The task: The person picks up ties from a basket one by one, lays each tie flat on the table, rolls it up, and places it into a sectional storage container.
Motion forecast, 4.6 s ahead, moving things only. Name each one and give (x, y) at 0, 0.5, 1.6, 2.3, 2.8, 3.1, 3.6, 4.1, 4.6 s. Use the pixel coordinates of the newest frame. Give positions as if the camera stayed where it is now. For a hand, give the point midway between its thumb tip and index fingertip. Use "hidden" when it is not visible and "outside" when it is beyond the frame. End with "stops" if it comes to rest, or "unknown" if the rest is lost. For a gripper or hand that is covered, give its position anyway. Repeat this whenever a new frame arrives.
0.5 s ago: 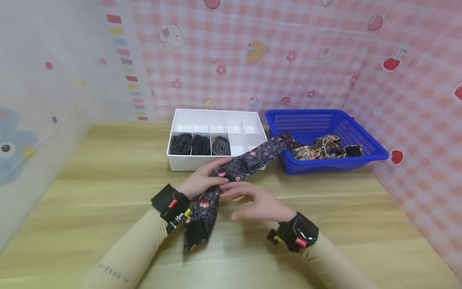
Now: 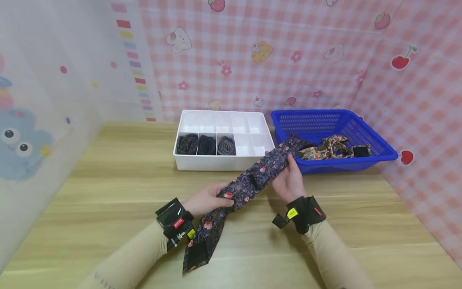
dark purple floral tie: (249, 183) (253, 197) (250, 178) (236, 181) (229, 197) (225, 198) (212, 198) (236, 195) (233, 196)
left hand: (237, 193) (228, 182) (245, 105) (145, 130) (142, 165) (134, 178) (175, 202) (197, 198) (161, 200)
right hand: (279, 152) (246, 180) (243, 185) (287, 194) (313, 191) (325, 176) (302, 193) (326, 190) (338, 186)

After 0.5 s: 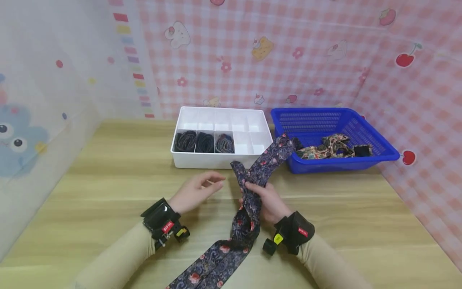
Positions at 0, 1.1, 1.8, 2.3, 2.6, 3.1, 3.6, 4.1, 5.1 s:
dark purple floral tie: (251, 197) (248, 178) (233, 180) (227, 196) (223, 197) (209, 196) (234, 194) (231, 195) (216, 190)
left hand: (226, 181) (244, 103) (142, 128) (139, 163) (132, 176) (172, 200) (194, 197) (158, 198) (124, 184)
right hand: (244, 179) (241, 184) (286, 194) (312, 191) (324, 176) (301, 193) (326, 190) (337, 186) (324, 181)

